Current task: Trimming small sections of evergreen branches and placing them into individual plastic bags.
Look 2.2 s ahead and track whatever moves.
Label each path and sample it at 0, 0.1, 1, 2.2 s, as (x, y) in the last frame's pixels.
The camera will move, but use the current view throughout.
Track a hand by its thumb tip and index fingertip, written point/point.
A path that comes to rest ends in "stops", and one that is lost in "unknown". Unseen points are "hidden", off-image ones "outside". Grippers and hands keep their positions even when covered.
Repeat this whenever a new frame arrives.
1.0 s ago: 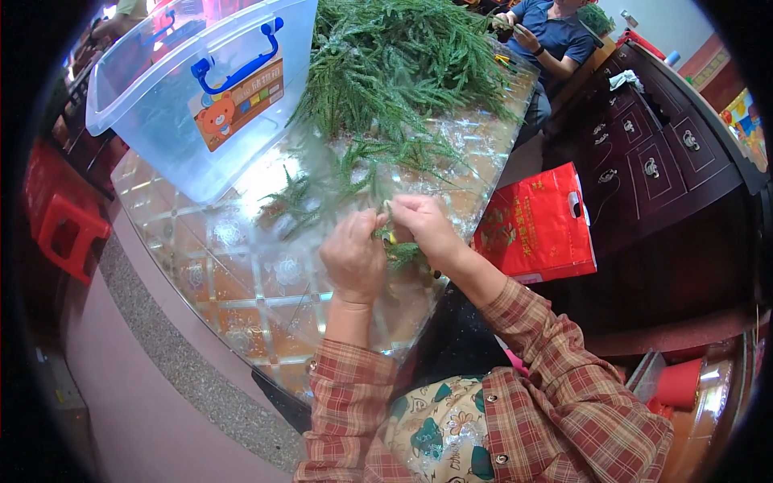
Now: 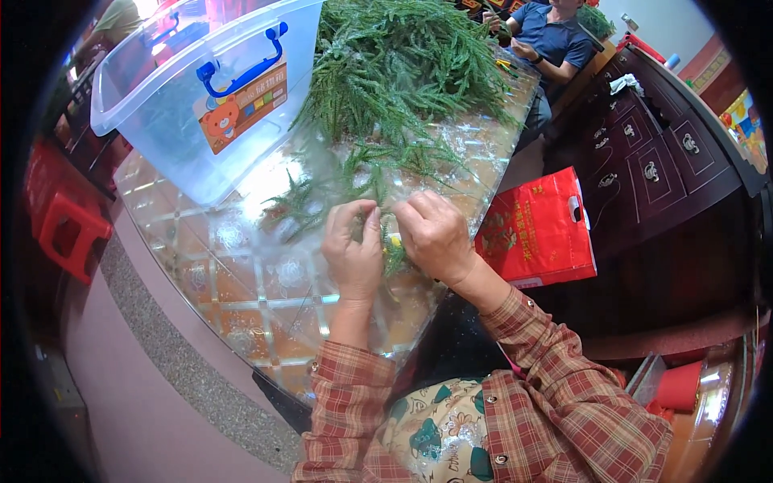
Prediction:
small evergreen sprig: (391, 254) (392, 254) (411, 256) (398, 252)
left hand: (370, 207)/(369, 206) (373, 212)/(370, 208) (385, 232)/(389, 229) (387, 219)/(377, 226)

